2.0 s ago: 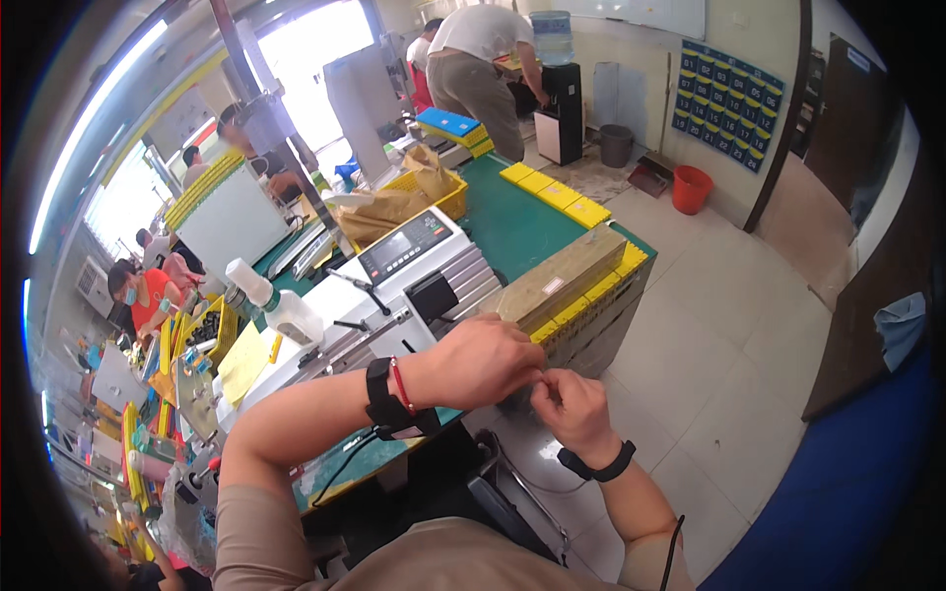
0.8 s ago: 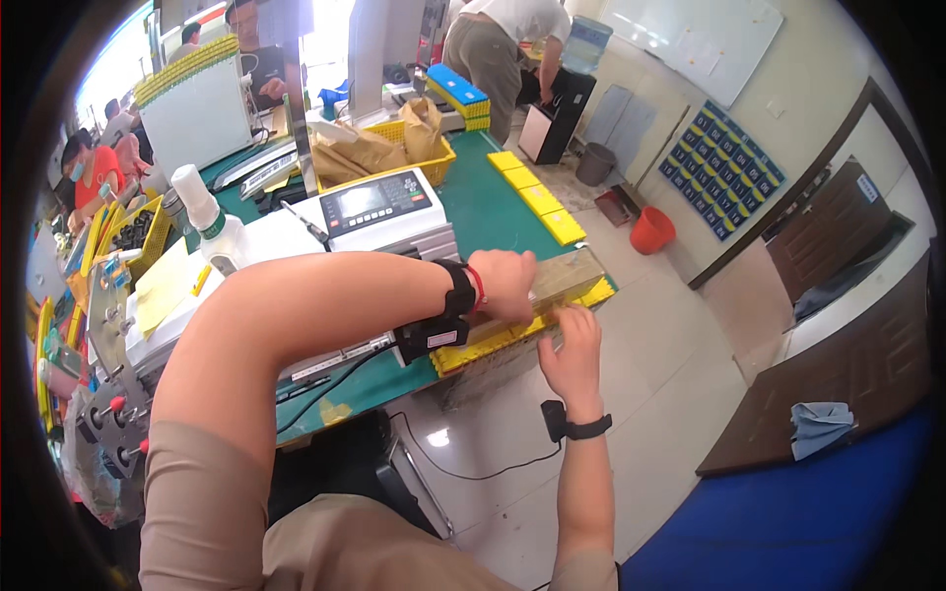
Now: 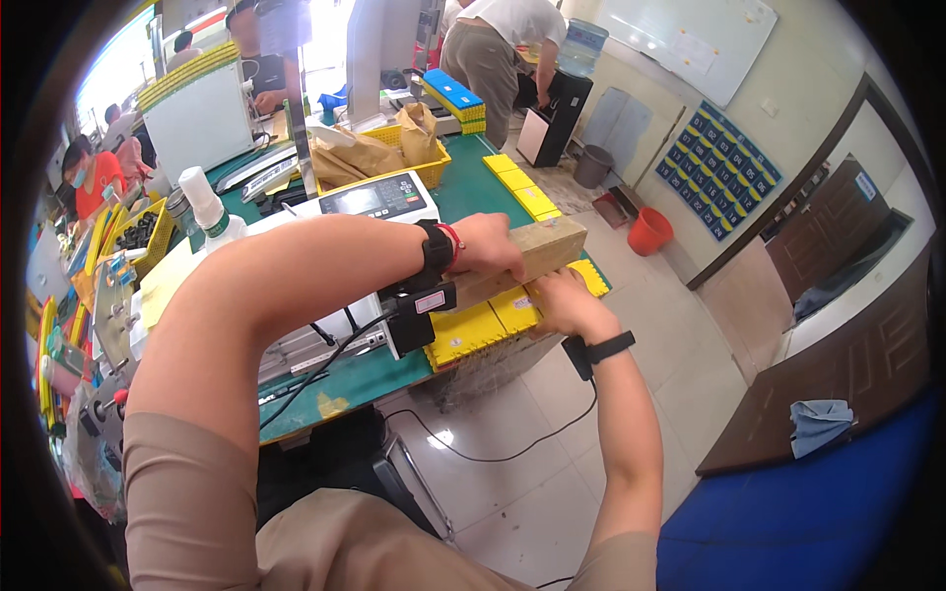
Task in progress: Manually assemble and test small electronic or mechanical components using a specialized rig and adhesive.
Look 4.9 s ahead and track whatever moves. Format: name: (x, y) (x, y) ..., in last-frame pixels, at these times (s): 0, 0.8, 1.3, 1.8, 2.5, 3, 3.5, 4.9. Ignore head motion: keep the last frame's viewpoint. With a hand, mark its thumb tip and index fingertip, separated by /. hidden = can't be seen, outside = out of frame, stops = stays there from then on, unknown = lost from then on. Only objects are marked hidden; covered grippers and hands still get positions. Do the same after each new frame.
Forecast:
brown tape-wrapped block: (520, 256) (508, 295) stops
yellow notched foam board: (513, 313) (568, 407) (584, 464) (672, 563) (666, 219) (534, 200) (524, 191) (524, 191)
orange notched foam board stack: hidden (473, 335) (473, 335) (473, 335) (473, 335) (473, 335) (473, 335) (503, 335)
left hand: (519, 273)/(496, 245) (544, 352)/(541, 307) (546, 489)/(555, 458) (475, 487)/(476, 468) (419, 497)/(424, 486) (421, 485)/(426, 477) (416, 497)/(418, 487) (431, 379)/(411, 335)
right hand: (537, 337)/(523, 279) (578, 424)/(601, 376) (594, 447)/(601, 446) (678, 553)/(683, 552) (690, 250)/(696, 248) (538, 218)/(549, 200) (566, 226)/(570, 208) (568, 307)/(569, 280)

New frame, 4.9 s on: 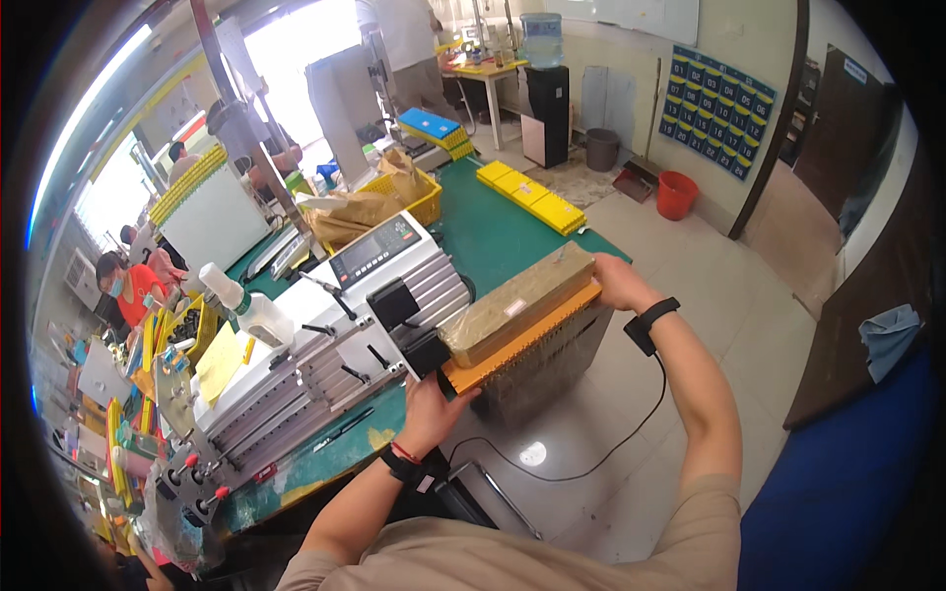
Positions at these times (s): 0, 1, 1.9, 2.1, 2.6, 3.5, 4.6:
thin translucent line: hidden hidden hidden hidden (359, 465) hidden (252, 492)
left hand: (474, 395)/(447, 358) (437, 421)/(423, 388) (329, 507)/(318, 500) (319, 503)/(313, 499) (351, 465)/(358, 463) (339, 464)/(350, 481) (259, 501)/(248, 496)
right hand: (595, 294)/(589, 267) (622, 299)/(619, 295) (344, 507)/(344, 501) (330, 506)/(332, 500) (362, 469)/(365, 468) (560, 428)/(553, 428) (390, 404)/(389, 413)

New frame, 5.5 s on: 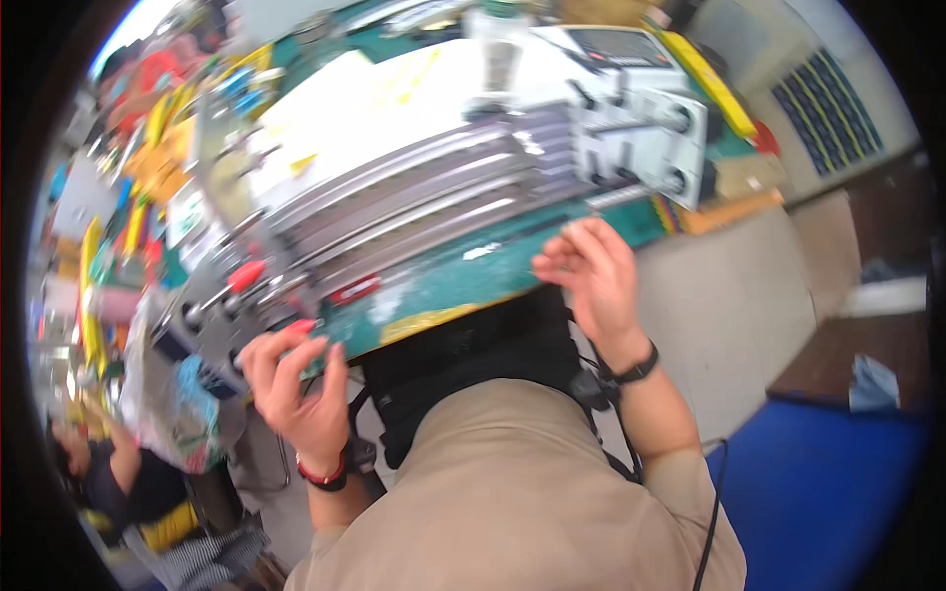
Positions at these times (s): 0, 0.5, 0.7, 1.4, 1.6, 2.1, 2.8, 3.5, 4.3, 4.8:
thin translucent line: hidden hidden (335, 303) (367, 273) (359, 319) hidden hidden hidden hidden hidden
thin translucent line: hidden hidden hidden hidden hidden hidden hidden hidden (570, 316) (611, 221)
left hand: (331, 350)/(320, 346) (340, 316)/(316, 303) (331, 324)/(311, 311) (365, 303)/(357, 299) (357, 342)/(347, 342) (359, 322)/(354, 322) (429, 365)/(417, 365) (487, 344)/(477, 341) (566, 326)/(560, 319) (597, 230)/(594, 206)
right hand: (579, 228)/(570, 237) (385, 317)/(385, 303) (355, 300)/(351, 287) (382, 255)/(384, 244) (376, 286)/(383, 285) (570, 286)/(566, 305) (759, 225)/(764, 224) (821, 382)/(823, 382) (573, 323)/(582, 312) (624, 226)/(627, 228)

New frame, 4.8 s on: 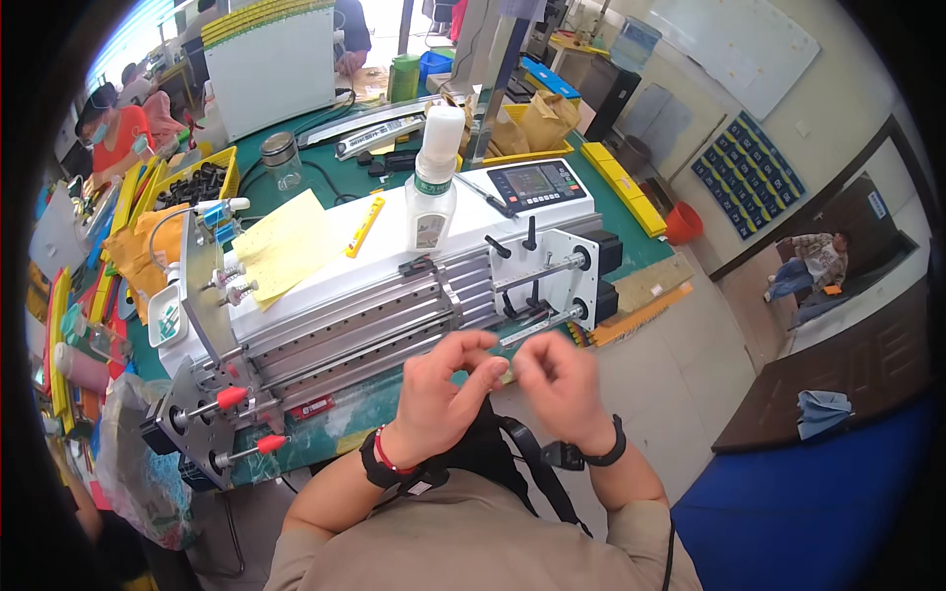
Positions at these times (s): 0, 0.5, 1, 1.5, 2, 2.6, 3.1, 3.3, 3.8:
thin translucent line: (507, 355) (562, 331) (413, 437) (407, 379) hidden hidden (281, 405) (271, 377) hidden
left hand: (495, 365)/(492, 344) (554, 301)/(562, 287) (343, 498)/(361, 497) (311, 436)/(324, 442) (302, 436)/(316, 441) (260, 392)/(240, 381) (281, 394)/(260, 383) (277, 387)/(255, 381) (262, 427)/(255, 423)
right hand: (518, 357)/(522, 358) (562, 341)/(557, 355) (518, 288)/(518, 305) (514, 294)/(507, 309) (505, 291)/(502, 309) (290, 379)/(292, 358) (301, 411)/(305, 411) (291, 355)/(284, 341) (325, 449)/(318, 438)

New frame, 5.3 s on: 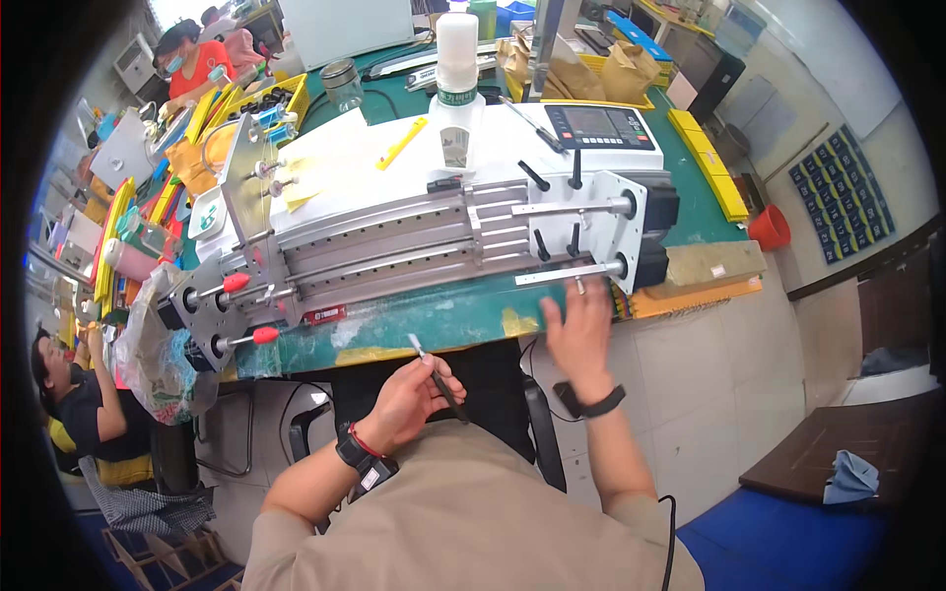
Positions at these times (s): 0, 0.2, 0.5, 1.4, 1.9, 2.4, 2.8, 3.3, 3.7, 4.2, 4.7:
slim black utility knife: (439, 378) (434, 376) (441, 373) (504, 368) (538, 365) (531, 378) hidden hidden hidden hidden hidden
small metal tool: hidden hidden hidden hidden (551, 366) (537, 389) (559, 382) (560, 367) (562, 365) hidden hidden
left hand: (427, 355)/(452, 368) (436, 365)/(453, 371) (446, 369)/(463, 372) (531, 364)/(532, 362) (528, 374)/(533, 372) (531, 389)/(527, 384) (553, 396)/(535, 391) (544, 391)/(534, 386) (540, 384)/(528, 380) (557, 381)/(550, 376) (558, 391)/(539, 381)
right hand: (542, 305)/(557, 282) (553, 298)/(570, 264) (548, 312)/(566, 271) (571, 350)/(558, 365) (557, 368)/(541, 369) (541, 378)/(537, 394) (560, 382)/(564, 399) (564, 367)/(560, 387) (562, 375)/(568, 388) (558, 358)/(558, 350) (556, 367)/(548, 360)

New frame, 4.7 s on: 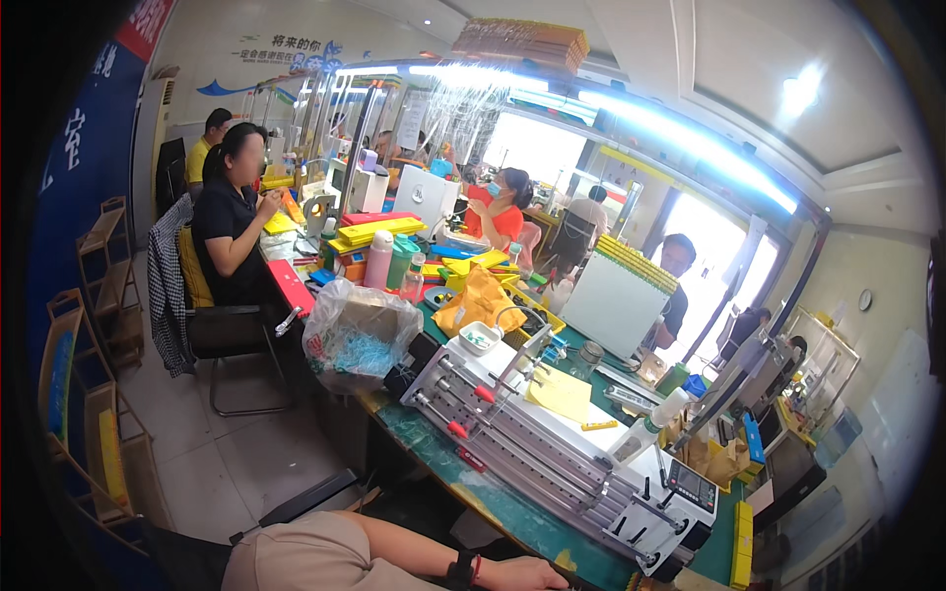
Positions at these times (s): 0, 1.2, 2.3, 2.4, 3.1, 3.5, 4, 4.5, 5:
left hand: outside outside outside outside outside/(526, 590) outside outside outside outside

